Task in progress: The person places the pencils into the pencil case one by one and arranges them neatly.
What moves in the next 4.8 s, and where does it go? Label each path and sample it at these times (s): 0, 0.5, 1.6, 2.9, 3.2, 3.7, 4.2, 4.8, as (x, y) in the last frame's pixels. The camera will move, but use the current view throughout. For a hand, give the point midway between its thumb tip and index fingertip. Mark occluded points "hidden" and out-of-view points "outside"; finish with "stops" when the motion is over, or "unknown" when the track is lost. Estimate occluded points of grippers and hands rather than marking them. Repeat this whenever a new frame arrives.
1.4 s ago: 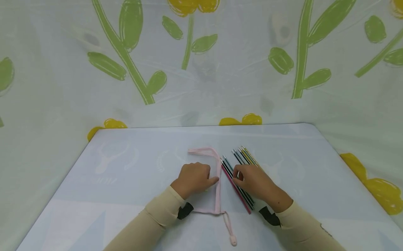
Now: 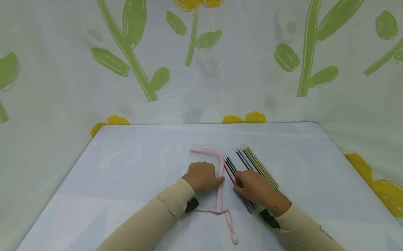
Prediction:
red pencil: (237, 188) (237, 188) (239, 184) (230, 163) (227, 159) (226, 160) (222, 164) (220, 172)
left hand: (215, 182) (213, 183) (205, 186) (202, 185) (200, 185) (201, 182) stops
right hand: (234, 190) (234, 191) (240, 189) (228, 158) (227, 150) (226, 150) (223, 154) (221, 155)

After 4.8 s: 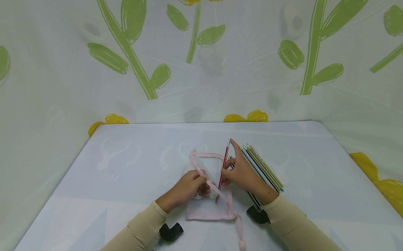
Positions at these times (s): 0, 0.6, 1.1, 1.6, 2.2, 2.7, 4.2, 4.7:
red pencil: (223, 173) (221, 178) (221, 182) (221, 185) (222, 187) (221, 188) stops
right hand: (224, 156) (221, 160) (220, 163) (219, 165) (219, 168) (216, 177) (218, 179) (228, 169)

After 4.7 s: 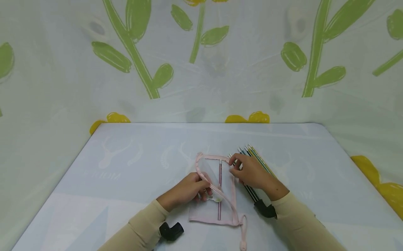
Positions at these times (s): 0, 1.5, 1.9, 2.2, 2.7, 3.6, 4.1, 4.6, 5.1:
dark striped pencil: (245, 185) (246, 185) (245, 184) (245, 185) (246, 181) (242, 172) (236, 170) (233, 171) (230, 176)
right hand: (229, 170) (236, 170) (234, 169) (235, 168) (236, 163) (238, 150) (237, 148) (233, 152) (231, 154)

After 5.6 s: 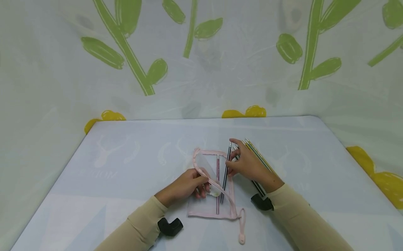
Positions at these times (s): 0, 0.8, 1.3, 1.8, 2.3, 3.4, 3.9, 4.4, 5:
dark striped pencil: (226, 173) (224, 178) (224, 181) (223, 183) stops
right hand: (227, 152) (225, 155) (223, 159) (220, 161) (218, 163) (217, 164) (225, 161) (233, 155) (234, 157)

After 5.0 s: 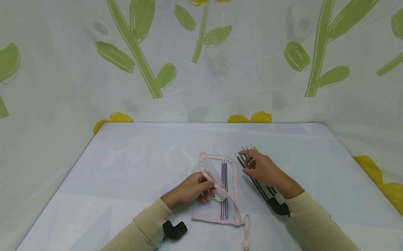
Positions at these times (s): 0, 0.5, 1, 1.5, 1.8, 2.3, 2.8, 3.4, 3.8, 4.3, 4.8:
dark striped pencil: (253, 179) (253, 179) (253, 180) (249, 181) (249, 181) (249, 179) (249, 177) (247, 175) (245, 171) (243, 170) (245, 166)
right hand: (240, 162) (240, 162) (241, 164) (238, 166) (238, 166) (240, 164) (241, 160) (243, 155) (244, 152) (242, 150) (246, 145)

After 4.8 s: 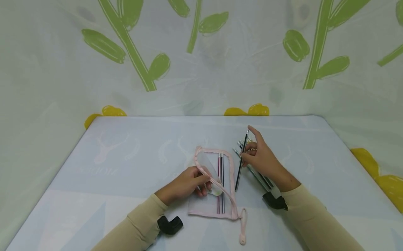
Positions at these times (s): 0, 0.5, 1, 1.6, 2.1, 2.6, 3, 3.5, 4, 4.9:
dark striped pencil: (242, 161) (238, 161) (234, 165) (231, 171) (231, 176) (229, 180) (228, 181) (226, 183) stops
right hand: (243, 140) (242, 141) (236, 146) (233, 150) (230, 154) (228, 157) (227, 160) (224, 162) (221, 163) (224, 165)

